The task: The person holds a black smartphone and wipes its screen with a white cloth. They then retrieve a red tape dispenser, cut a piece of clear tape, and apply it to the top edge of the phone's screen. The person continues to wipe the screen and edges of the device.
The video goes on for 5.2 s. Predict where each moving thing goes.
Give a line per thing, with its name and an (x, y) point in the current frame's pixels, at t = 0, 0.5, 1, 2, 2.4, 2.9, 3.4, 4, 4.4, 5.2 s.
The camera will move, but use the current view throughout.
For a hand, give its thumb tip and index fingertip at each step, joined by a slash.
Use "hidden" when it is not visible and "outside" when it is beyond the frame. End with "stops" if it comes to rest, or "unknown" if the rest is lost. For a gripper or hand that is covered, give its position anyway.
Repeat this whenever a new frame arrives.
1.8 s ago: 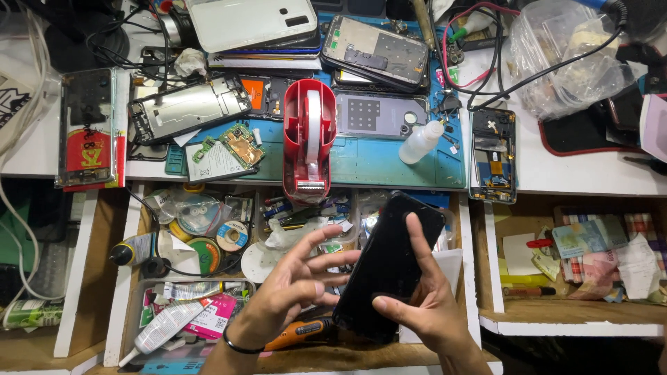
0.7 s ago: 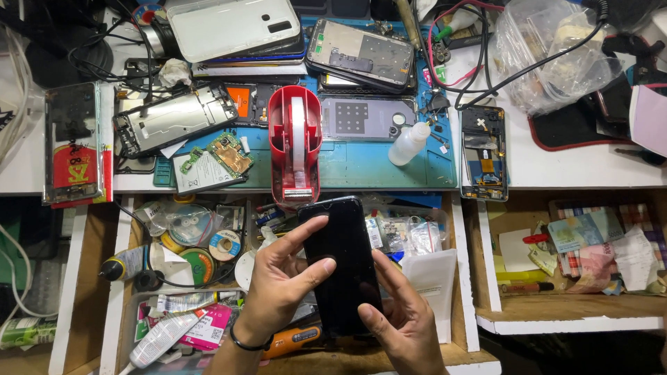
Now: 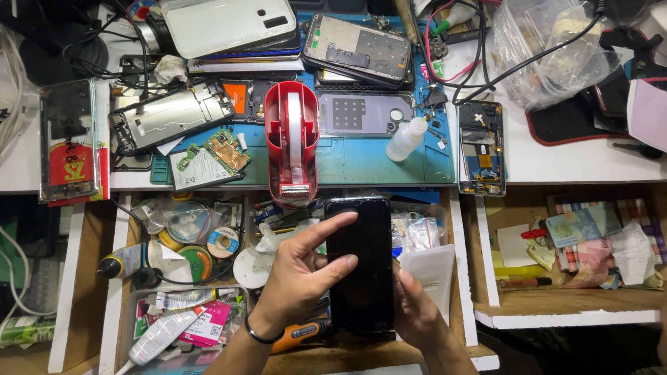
black smartphone: (361, 266) (368, 260) (369, 260) (370, 262) (357, 277) (368, 257) (373, 262) (373, 269) (377, 254) (390, 241)
left hand: (352, 260)/(353, 217) (358, 282)/(339, 196) (357, 277)/(317, 185) (340, 253)/(352, 211) (298, 218)/(398, 223) (319, 189)/(408, 203) (318, 199)/(419, 208) (320, 239)/(362, 249) (336, 256)/(374, 231) (350, 313)/(359, 217)
right hand: (400, 271)/(365, 245) (405, 264)/(354, 250) (405, 263)/(353, 261) (407, 266)/(349, 265) (401, 274)/(329, 266) (412, 256)/(343, 246) (418, 266)/(344, 251) (416, 276)/(337, 268) (421, 261)/(344, 255) (429, 256)/(372, 235)

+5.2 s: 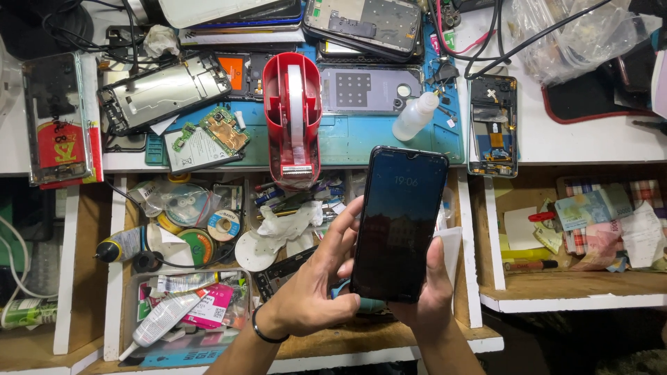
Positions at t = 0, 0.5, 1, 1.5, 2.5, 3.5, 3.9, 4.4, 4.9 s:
black smartphone: (398, 224) (358, 261) (359, 266) (362, 260) (357, 264) (371, 270) (387, 253) (388, 286) (395, 299)
left hand: (356, 298)/(365, 199) (301, 209)/(397, 213) (290, 217)/(386, 182) (340, 251)/(374, 227) (301, 237)/(377, 250) (362, 280)/(367, 235) (351, 265)/(346, 218) (308, 217)/(334, 208) (358, 285)/(366, 271)
right hand: (438, 239)/(378, 218) (410, 264)/(328, 246) (410, 263)/(331, 246) (413, 259)/(335, 249) (413, 262)/(336, 254) (372, 278)/(371, 235) (388, 259)/(383, 218) (383, 291)/(375, 271) (384, 308)/(373, 286)

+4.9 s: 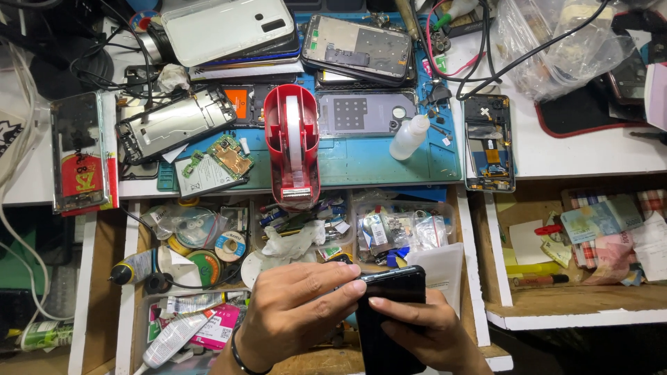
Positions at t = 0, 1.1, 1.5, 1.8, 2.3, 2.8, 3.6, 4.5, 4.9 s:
black smartphone: (393, 316) (387, 323) (384, 330) (393, 331) (383, 327) (381, 316) (385, 296) (393, 312) (424, 301)
left hand: (355, 302)/(361, 288) (349, 321)/(360, 298) (317, 271)/(308, 254) (322, 288)/(324, 245) (364, 306)/(347, 316) (338, 292)/(358, 277) (355, 290)/(368, 270) (368, 286)/(372, 272) (396, 288)/(392, 251)
right hand: (385, 325)/(373, 303) (379, 339)/(358, 322) (377, 346)/(360, 329) (384, 341)/(369, 328) (369, 344)/(358, 337) (369, 333)/(362, 327) (380, 317)/(373, 306) (401, 328)/(401, 296) (432, 312)/(433, 276)

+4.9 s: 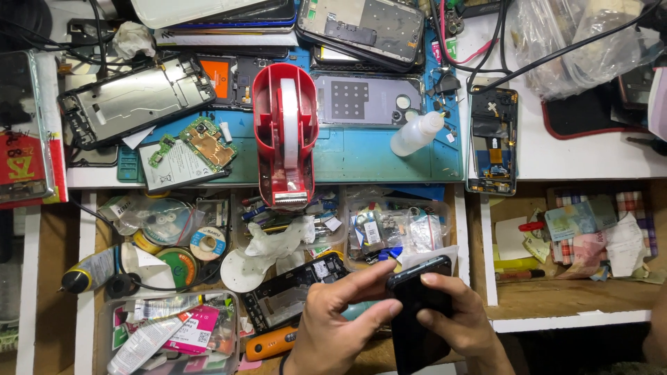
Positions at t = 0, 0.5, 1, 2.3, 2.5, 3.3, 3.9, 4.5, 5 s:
black smartphone: (421, 312) (419, 238) (415, 227) (409, 243) (408, 247) (408, 261) (393, 258) (392, 268) (382, 276)
left hand: (398, 306)/(395, 264) (395, 235)/(397, 214) (388, 225)/(393, 209) (382, 232)/(388, 235) (387, 235)/(379, 245) (365, 231)/(385, 220) (378, 230)/(382, 235) (400, 247)/(391, 256) (382, 204)/(400, 204)
right hand: (423, 317)/(427, 281) (414, 260)/(416, 243) (399, 250)/(404, 234) (403, 262)/(398, 247) (399, 267)/(394, 253) (400, 273)/(401, 259) (392, 281)/(385, 266) (385, 286)/(373, 283) (382, 290)/(368, 282)

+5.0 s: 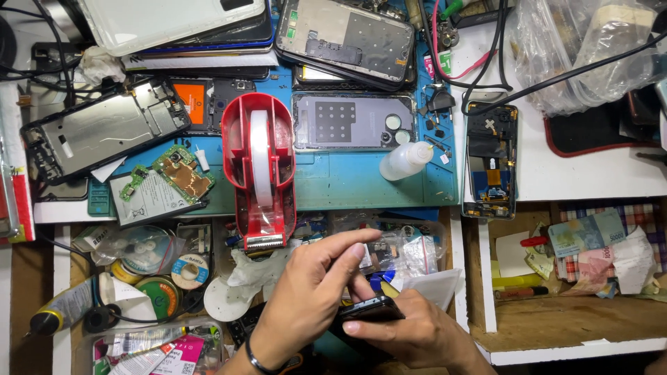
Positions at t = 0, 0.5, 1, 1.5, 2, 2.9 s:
black smartphone: (367, 319) (368, 319) (363, 334) (369, 337) (369, 351) (389, 344)
left hand: (364, 248)/(386, 243) (373, 291)/(389, 279) (373, 301)/(374, 302) (361, 272)/(377, 258) (348, 343)/(363, 328) (321, 312)/(342, 286)
right hand: (368, 333)/(350, 329) (372, 338)/(355, 329) (371, 351)/(346, 341) (374, 349)/(347, 338) (369, 370)/(334, 365) (384, 349)/(373, 331)

